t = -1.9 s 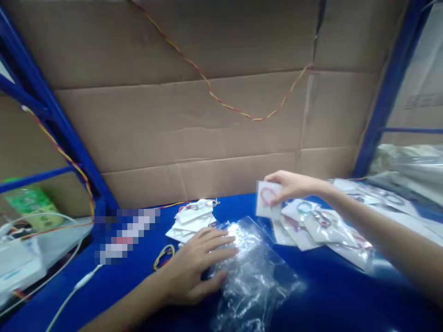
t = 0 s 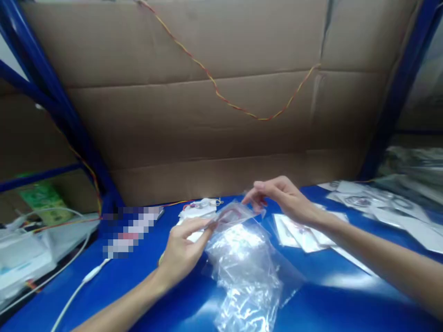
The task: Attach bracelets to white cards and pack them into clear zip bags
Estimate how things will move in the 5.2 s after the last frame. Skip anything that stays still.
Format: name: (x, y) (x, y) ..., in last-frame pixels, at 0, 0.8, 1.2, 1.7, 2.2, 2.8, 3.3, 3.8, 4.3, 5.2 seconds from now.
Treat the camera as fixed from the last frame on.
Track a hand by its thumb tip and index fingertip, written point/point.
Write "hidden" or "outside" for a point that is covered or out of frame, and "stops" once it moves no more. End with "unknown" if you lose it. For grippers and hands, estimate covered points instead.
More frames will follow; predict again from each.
white card: (232, 217) (230, 222) (245, 210) (229, 184) (215, 201) stops
pink cord bracelet: (232, 215) (233, 220) (252, 208) (233, 184) (240, 203) (240, 203) (242, 204) (192, 202) (192, 202) hidden
clear zip bag: (234, 215) (231, 221) (242, 211) (224, 238) (235, 240) hidden hidden hidden hidden hidden
white card: (304, 212) (304, 212) (304, 212) (304, 212) (304, 212) (304, 212) (304, 212) (304, 212) (301, 202) (236, 240)
clear zip bag: (304, 212) (304, 212) (304, 212) (304, 212) (304, 212) (304, 212) (304, 212) (304, 212) (301, 202) (236, 240)
right hand: (250, 191)/(247, 210) (243, 222)/(247, 217) (257, 201)/(263, 201) (238, 180)/(243, 182) (253, 232)/(247, 221) (256, 208)/(248, 204) (246, 208)/(248, 208) unknown

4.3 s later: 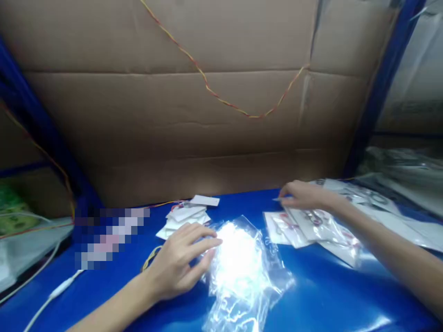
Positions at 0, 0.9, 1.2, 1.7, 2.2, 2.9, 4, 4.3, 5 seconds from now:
white card: (291, 200) (226, 244) (237, 232) (236, 229) (234, 223) (256, 212) (246, 226) (243, 230) (240, 236)
clear zip bag: (291, 200) (227, 243) (237, 231) (236, 229) (234, 224) (254, 212) (244, 227) (240, 230) (239, 235)
left hand: (209, 249)/(224, 245) (216, 243)/(218, 226) (206, 244)/(216, 224) (208, 246)/(212, 246) (205, 240)/(206, 232) (203, 244)/(202, 247) (195, 233)/(194, 229) (192, 250)/(205, 237) (210, 251)/(211, 254)
right hand: (281, 205)/(278, 202) (242, 245)/(239, 248) (247, 227)/(239, 208) (249, 219)/(245, 218) (248, 227)/(239, 214) (262, 202)/(261, 203) (254, 217)/(253, 216) (252, 224)/(250, 221) (251, 231)/(247, 225)

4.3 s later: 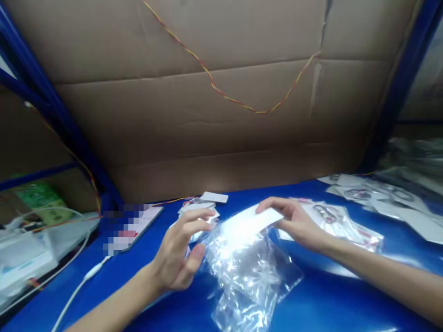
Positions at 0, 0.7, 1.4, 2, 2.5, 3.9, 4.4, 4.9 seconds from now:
white card: (249, 224) (247, 229) (202, 199) (203, 214) (203, 213) (197, 213) stops
clear zip bag: (248, 225) (247, 230) (249, 198) (242, 236) hidden hidden hidden hidden
white card: hidden hidden hidden (295, 223) hidden (286, 185) (253, 183) (238, 148)
red cord bracelet: hidden hidden hidden (297, 219) hidden hidden (265, 177) (253, 149)
clear zip bag: hidden hidden hidden (295, 223) hidden (286, 185) (253, 183) (238, 148)
left hand: (202, 242)/(214, 230) (218, 244)/(220, 246) (192, 211)/(193, 214) (191, 225)/(202, 221) (193, 221)/(201, 222) (193, 209)/(202, 196) (224, 203)/(226, 195) (231, 159)/(231, 157)
right hand: (259, 219)/(257, 216) (258, 226)/(255, 220) (274, 196)/(268, 200) (277, 205)/(279, 204) unknown

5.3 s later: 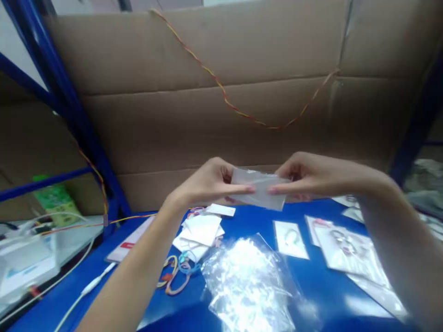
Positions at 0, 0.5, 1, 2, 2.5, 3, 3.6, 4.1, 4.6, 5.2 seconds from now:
white card: (258, 189) (250, 176) (238, 162) (233, 165) (235, 169) (248, 171) (245, 163) (240, 148) (229, 147) (227, 140)
clear zip bag: (258, 189) (250, 176) (238, 162) (233, 167) (235, 171) (248, 172) (245, 163) (240, 148) (232, 147) (229, 140)
left hand: (256, 193)/(247, 197) (242, 181)/(234, 195) (231, 167)/(227, 182) (233, 158)/(227, 183) (235, 165)/(223, 183) (236, 169)/(234, 186) (248, 166)/(265, 157) (242, 172)/(252, 145) (225, 181)/(241, 154) (230, 166)/(234, 140)
right hand: (272, 198)/(288, 204) (265, 181)/(264, 186) (253, 162)/(251, 150) (252, 165)/(250, 174) (249, 168)/(266, 184) (259, 170)/(279, 169) (253, 163)/(277, 165) (257, 151)/(259, 149) (265, 145)/(255, 143) (262, 144)/(253, 136)

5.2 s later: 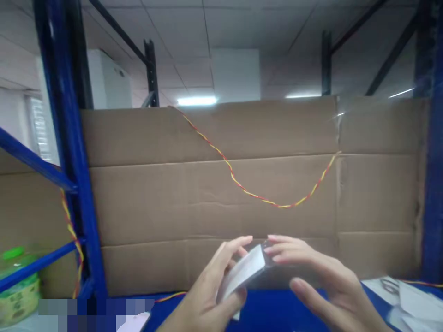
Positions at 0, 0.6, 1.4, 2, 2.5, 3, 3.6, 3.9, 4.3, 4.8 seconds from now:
white card: (242, 272) (257, 278) (269, 276) (269, 286) (270, 274) (269, 275) (262, 255) (262, 257) (265, 260) (240, 247)
clear zip bag: (245, 272) (258, 270) (266, 275) (266, 285) (267, 273) (267, 275) (261, 254) (263, 257) (265, 260) (292, 243)
left hand: (244, 295)/(247, 242) (271, 314)/(258, 247) (249, 273)/(243, 275) (258, 287)/(263, 298) (253, 274)/(260, 281) (255, 274)/(259, 293) (248, 263)/(257, 262) (250, 260)/(254, 261) (247, 264)/(251, 278) (227, 252)/(228, 255)
right hand: (288, 282)/(274, 268) (259, 286)/(240, 271) (275, 290)/(262, 276) (280, 299)/(272, 293) (282, 276)/(282, 284) (282, 274)/(289, 291) (286, 256)/(282, 254) (287, 258)/(287, 263) (294, 266)/(293, 269) (310, 245)/(315, 254)

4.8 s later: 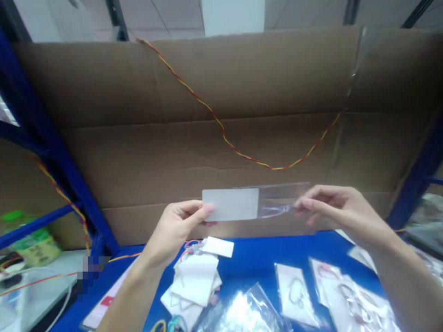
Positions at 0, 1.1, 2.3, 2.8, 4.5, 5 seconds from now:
white card: (230, 205) (211, 276) (188, 315) stops
clear zip bag: (280, 200) (251, 318) outside hidden hidden hidden
bagged card with green bracelet: (295, 293) (295, 293) (294, 276) (271, 285) (242, 285) (251, 270)
left hand: (217, 208)/(218, 211) (209, 284)/(223, 273) (211, 299)/(226, 273) (253, 277)/(252, 236) (233, 272)/(235, 280) (229, 276)/(233, 257)
right hand: (298, 200)/(301, 209) outside/(267, 331) (295, 281)/(284, 271) (278, 256)/(280, 275) (262, 278)/(252, 278) (272, 265)/(259, 263)

